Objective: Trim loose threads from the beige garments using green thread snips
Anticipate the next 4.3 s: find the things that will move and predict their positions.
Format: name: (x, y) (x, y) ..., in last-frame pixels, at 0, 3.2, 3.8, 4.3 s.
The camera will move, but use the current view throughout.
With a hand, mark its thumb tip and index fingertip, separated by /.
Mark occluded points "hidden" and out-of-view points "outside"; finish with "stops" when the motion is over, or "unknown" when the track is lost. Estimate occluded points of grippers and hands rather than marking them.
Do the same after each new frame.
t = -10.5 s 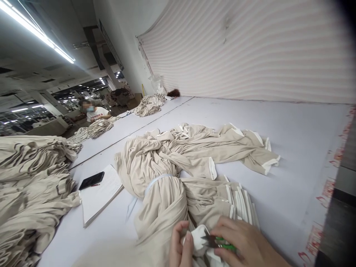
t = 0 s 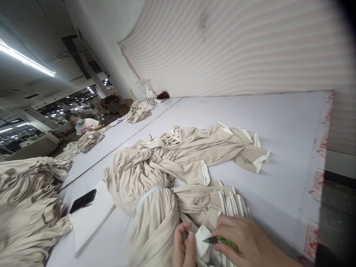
green thread snips: (220, 241) (216, 216) (218, 229) (217, 231)
left hand: (191, 231)/(189, 225) (196, 230)/(193, 242) (194, 226)/(196, 224) (195, 224)/(197, 226)
right hand: (219, 246)/(215, 248) (220, 219)/(213, 218) (213, 231)/(210, 236) (214, 236)/(207, 234)

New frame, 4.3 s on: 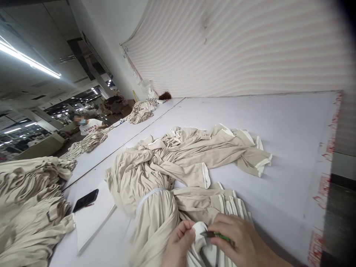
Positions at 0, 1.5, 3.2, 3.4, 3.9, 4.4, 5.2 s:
green thread snips: (217, 236) (233, 218) (222, 210) (227, 221) (224, 224) (236, 195) (227, 197)
tied bundle of beige garments with white cuffs: (179, 215) (182, 211) (182, 209) (182, 208) (181, 208) (185, 206) (186, 205)
left hand: (194, 228)/(196, 230) (208, 234)/(205, 225) (199, 217)/(197, 215) (199, 215)/(197, 211) (199, 214)/(196, 210) (213, 215)/(218, 217) (216, 221)/(213, 227)
right hand: (213, 240)/(207, 238) (228, 219)/(226, 222) (226, 216)/(221, 215) (223, 224)/(217, 219) (222, 227)/(219, 228) (234, 195)/(229, 195) (223, 201)/(218, 195)

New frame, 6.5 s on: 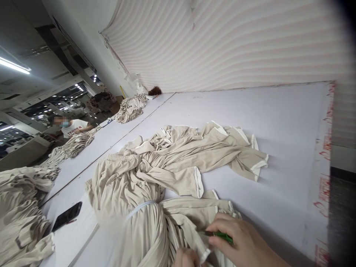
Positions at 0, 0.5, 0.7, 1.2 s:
green thread snips: (219, 235) (221, 239) (218, 241) (231, 222)
right hand: (214, 242)/(207, 240) (219, 241)/(211, 236) (216, 248)/(209, 244) (225, 223)/(223, 224)

